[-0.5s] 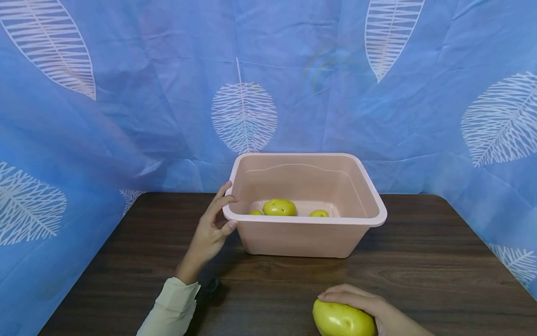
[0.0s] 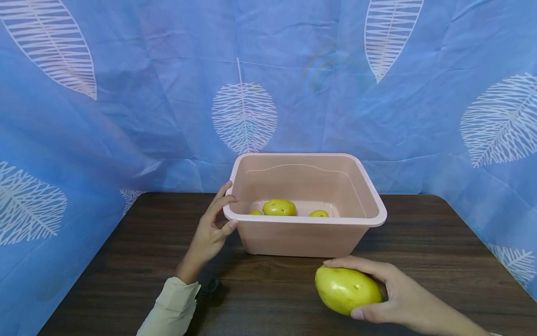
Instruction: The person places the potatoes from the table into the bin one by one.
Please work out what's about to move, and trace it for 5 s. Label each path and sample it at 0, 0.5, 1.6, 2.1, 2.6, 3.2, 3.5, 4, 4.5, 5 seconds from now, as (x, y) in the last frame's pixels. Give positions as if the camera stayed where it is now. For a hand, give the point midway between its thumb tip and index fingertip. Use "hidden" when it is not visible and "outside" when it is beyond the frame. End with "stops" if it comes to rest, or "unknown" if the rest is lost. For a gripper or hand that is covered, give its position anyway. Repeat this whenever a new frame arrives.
large yellow potato: (348, 290) (354, 246) (349, 173) (346, 163) (341, 162) (337, 164) (337, 164) (313, 211) stops
right hand: (348, 283) (356, 236) (349, 165) (344, 156) (340, 154) (340, 153) (339, 152) (343, 154) (345, 156) (356, 167)

